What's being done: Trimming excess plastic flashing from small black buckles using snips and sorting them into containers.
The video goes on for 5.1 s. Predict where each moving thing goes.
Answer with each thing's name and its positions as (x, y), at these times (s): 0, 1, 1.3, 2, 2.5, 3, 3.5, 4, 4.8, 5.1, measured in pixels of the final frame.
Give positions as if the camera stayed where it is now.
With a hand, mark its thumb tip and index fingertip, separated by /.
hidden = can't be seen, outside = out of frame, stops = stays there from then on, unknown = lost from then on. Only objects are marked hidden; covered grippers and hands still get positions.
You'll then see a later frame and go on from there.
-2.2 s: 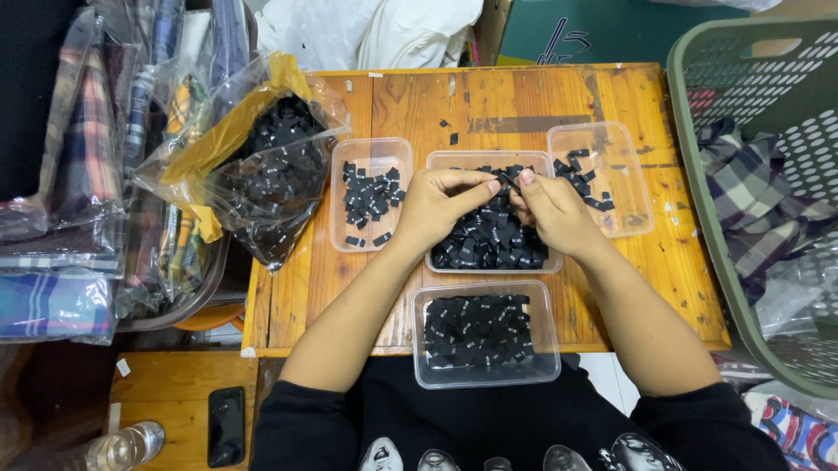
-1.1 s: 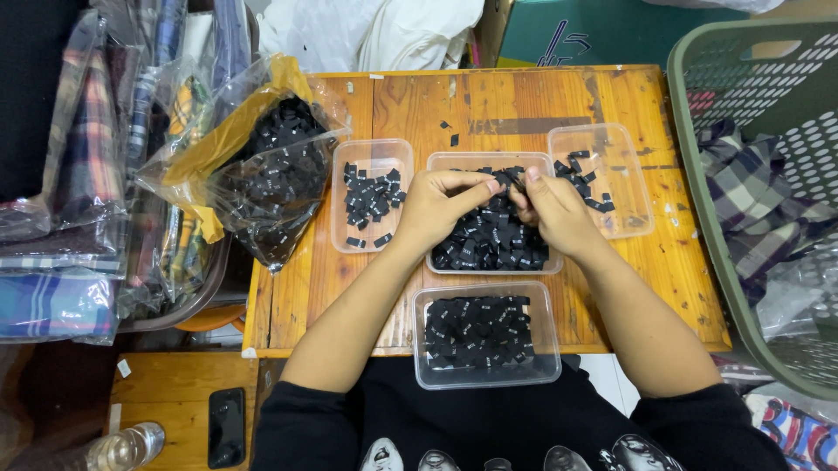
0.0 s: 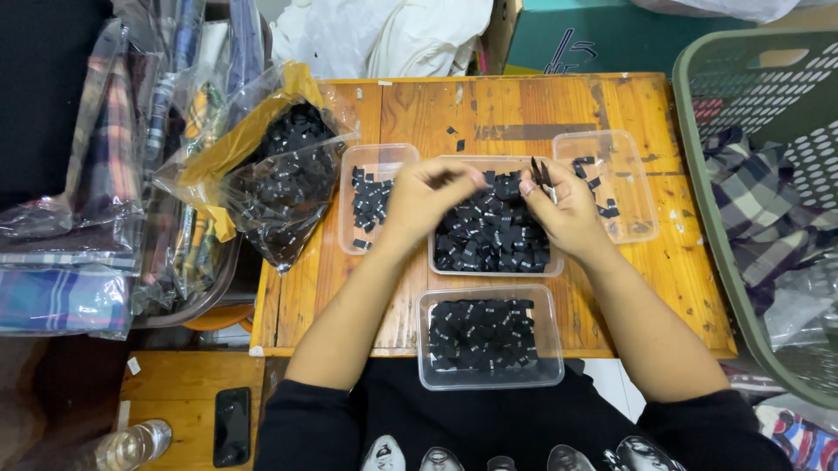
black thread snips: (543, 179) (603, 140) (599, 140) (597, 140) (596, 139) (491, 169) (452, 159) (547, 179) (522, 193) (521, 192)
left hand: (482, 178)/(484, 171) (433, 168)/(418, 164) (434, 167)/(420, 163) (438, 176)/(437, 178) (432, 166)/(434, 170) (376, 132)/(379, 138) (384, 148)/(387, 145) (466, 212)/(466, 186) (481, 198)/(479, 196) (491, 192)/(491, 185)
right hand: (523, 180)/(520, 183) (589, 142)/(578, 148) (584, 144)/(579, 155) (579, 145)/(576, 152) (577, 145)/(573, 150) (461, 179)/(459, 170) (435, 170)/(425, 162) (520, 179)/(516, 172) (496, 192)/(496, 180) (500, 192)/(497, 189)

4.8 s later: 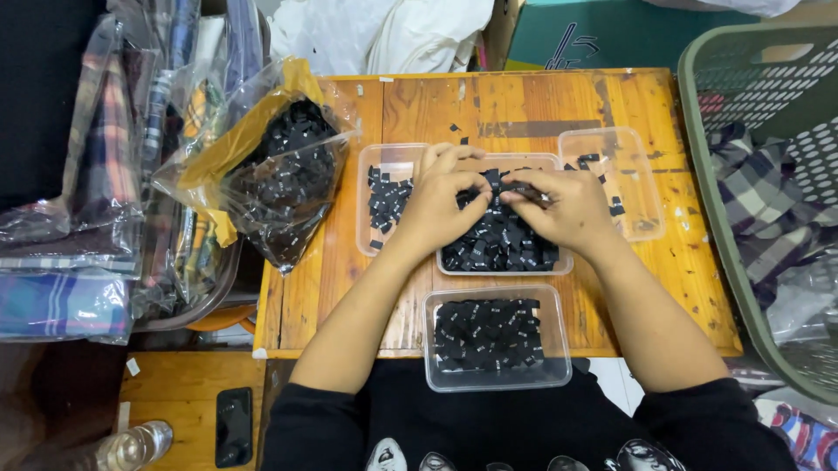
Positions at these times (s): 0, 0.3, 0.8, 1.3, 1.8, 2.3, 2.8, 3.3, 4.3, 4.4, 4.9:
black thread snips: (532, 195) (531, 194) (545, 182) (551, 176) (543, 184) (536, 178) (517, 195) stops
left hand: (489, 200)/(486, 198) (500, 194)/(500, 187) (502, 201)/(503, 187) (502, 194)/(506, 187) (503, 204)/(504, 200) (506, 193)/(507, 189) (500, 188)/(498, 185) (496, 193)/(499, 190) stops
right hand: (505, 194)/(505, 182) (509, 194)/(506, 191) (512, 185)/(510, 184) (517, 175)/(515, 179) (508, 190)/(509, 185) (555, 160)/(513, 184) (523, 178)/(517, 220) (520, 177)/(520, 223) stops

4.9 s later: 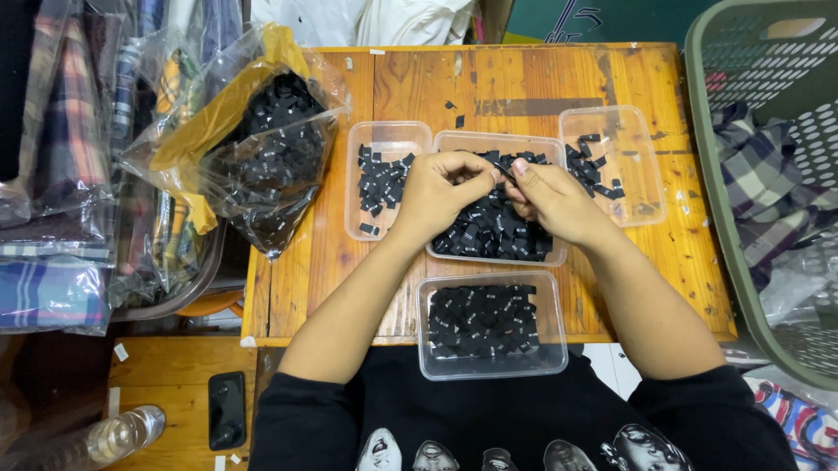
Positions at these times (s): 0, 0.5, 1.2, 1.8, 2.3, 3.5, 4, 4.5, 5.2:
black thread snips: (509, 175) (511, 175) (511, 175) (512, 175) (539, 157) (542, 151) (518, 171) stops
left hand: (495, 176)/(499, 173) (497, 174)/(500, 171) (497, 173)/(500, 170) (496, 172)/(500, 168) (497, 173)/(504, 168) (499, 171)/(503, 166) (492, 160)/(495, 154) stops
right hand: (515, 157)/(521, 208) (517, 156)/(521, 205) (517, 156)/(523, 205) (518, 154)/(524, 203) (500, 164)/(496, 156) (515, 158)/(516, 162) (526, 148)/(503, 189) (519, 152)/(516, 198) (518, 151)/(522, 199)

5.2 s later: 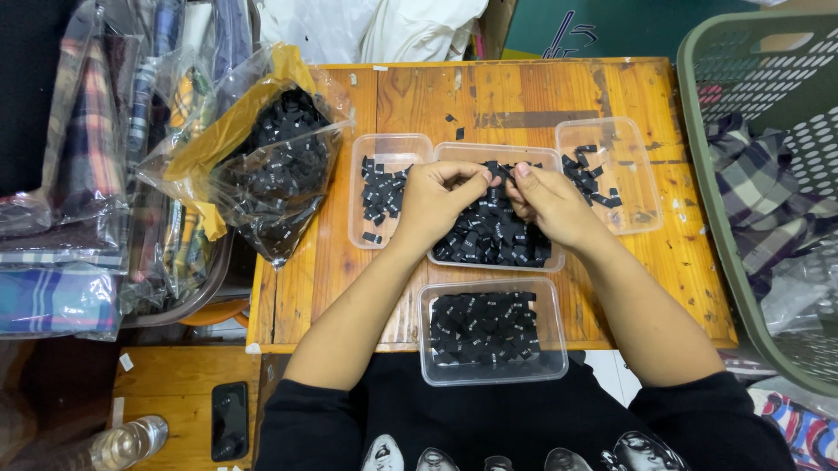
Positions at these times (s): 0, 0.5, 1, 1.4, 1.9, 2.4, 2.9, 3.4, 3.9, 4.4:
black thread snips: (512, 181) (537, 164) (538, 159) (540, 155) (547, 149) (537, 170) (542, 163) (534, 166) (509, 185) (507, 184)
right hand: (516, 161)/(520, 207) (496, 174)/(497, 160) (513, 169)/(513, 169) (520, 164)/(516, 168) (521, 158)/(523, 157) (499, 187)/(504, 166) (508, 172)/(507, 168) (548, 145)/(510, 174) (515, 167)/(508, 212) (515, 164)/(515, 212)

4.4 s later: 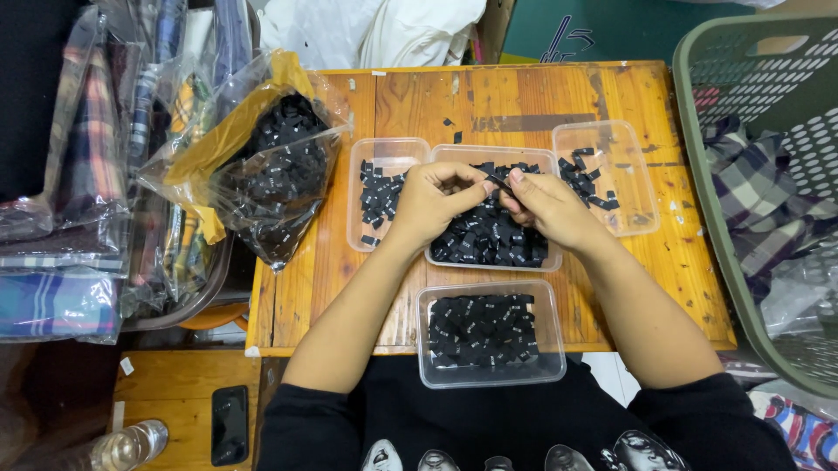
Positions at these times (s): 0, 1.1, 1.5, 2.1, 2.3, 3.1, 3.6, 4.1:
black thread snips: (504, 187) (506, 189) (503, 189) (505, 189) (516, 182) (534, 169) (535, 165) (503, 186)
right hand: (512, 167)/(512, 215) (512, 167)/(514, 216) (510, 167)/(515, 218) (513, 164)/(516, 214) (521, 159)/(515, 205) (501, 174)/(499, 173) (506, 170)/(505, 173) (511, 168)/(502, 213)

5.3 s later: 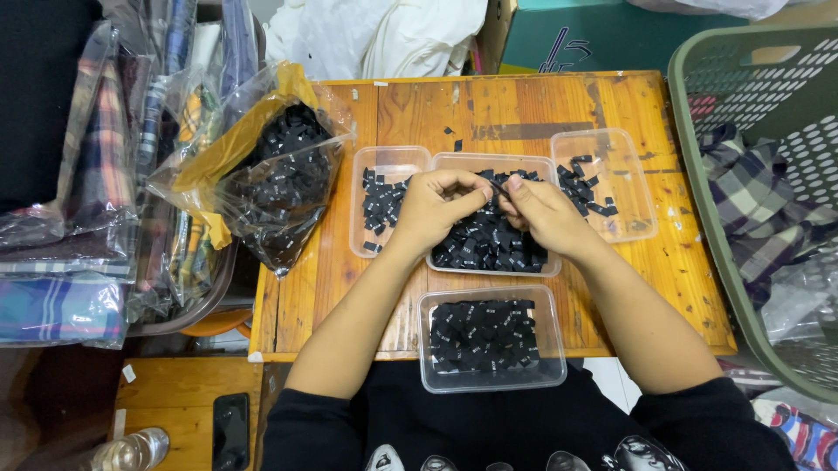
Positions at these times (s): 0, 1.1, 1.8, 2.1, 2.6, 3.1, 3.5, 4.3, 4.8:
black thread snips: (501, 191) (538, 176) (541, 174) (556, 170) (620, 150) (624, 138) (554, 188) (546, 178) (537, 187)
small black buckle: (491, 187) (497, 188) (498, 176) (509, 179) hidden hidden hidden hidden hidden
left hand: (491, 190)/(491, 181) (494, 187)/(494, 184) (494, 183)/(490, 168) (496, 192)/(498, 177) (501, 200)/(504, 191) (481, 225)/(477, 211) (492, 198)/(493, 197) stops
right hand: (510, 172)/(510, 220) (497, 185)/(500, 176) (505, 175)/(505, 182) (508, 176)/(512, 168) (599, 162)/(604, 156) (604, 142)/(608, 143) (518, 200)/(514, 186) (512, 184)/(513, 180) (506, 194)/(507, 193)

